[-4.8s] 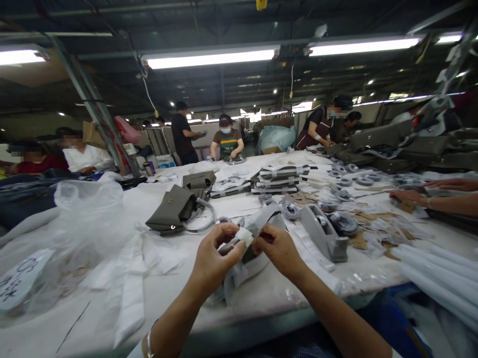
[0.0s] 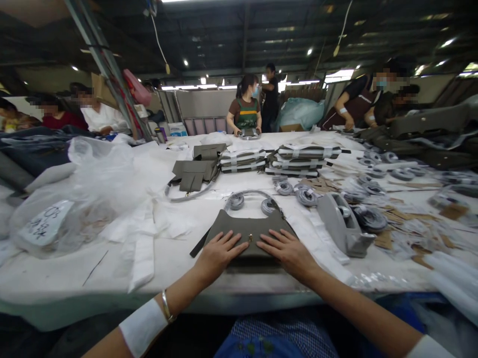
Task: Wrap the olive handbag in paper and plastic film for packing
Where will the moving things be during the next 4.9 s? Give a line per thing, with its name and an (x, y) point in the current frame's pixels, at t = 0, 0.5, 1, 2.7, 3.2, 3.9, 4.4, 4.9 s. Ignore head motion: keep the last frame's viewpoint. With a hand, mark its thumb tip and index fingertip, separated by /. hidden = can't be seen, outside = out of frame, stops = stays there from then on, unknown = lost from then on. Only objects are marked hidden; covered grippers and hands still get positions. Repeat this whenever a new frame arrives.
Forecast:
olive handbag with gold clasp: (249, 239) (249, 241) (247, 253) (209, 229) (209, 229) (220, 257) (259, 265) (253, 271)
white wrapping paper sheet: hidden hidden hidden (151, 174) (153, 169) (226, 206) (243, 237) (245, 241)
left hand: (232, 254)/(247, 244) (233, 263)/(250, 249) (240, 276)/(259, 266) unknown
right hand: (274, 255)/(257, 244) (265, 265)/(259, 248) (275, 273)/(268, 260) (159, 185)/(161, 188) (174, 162)/(177, 165) (228, 239)/(209, 238) (268, 258)/(252, 235) (265, 258)/(246, 245)

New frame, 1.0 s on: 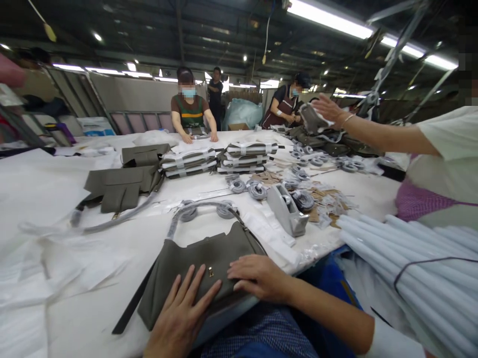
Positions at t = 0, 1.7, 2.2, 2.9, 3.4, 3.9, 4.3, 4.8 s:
olive handbag with gold clasp: (203, 273) (148, 260) (148, 260) (169, 291) (219, 280) (213, 289) (212, 283) (214, 279)
white wrapping paper sheet: hidden (29, 200) (32, 190) (154, 233) (195, 256) (198, 261) (205, 261) (210, 265)
right hand: (236, 284)/(228, 271) (50, 215)/(59, 218) (81, 174)/(88, 179) (169, 273)/(139, 282) (227, 269)/(208, 248) (224, 269)/(202, 262) (223, 288)/(204, 274) (224, 295)/(205, 280)

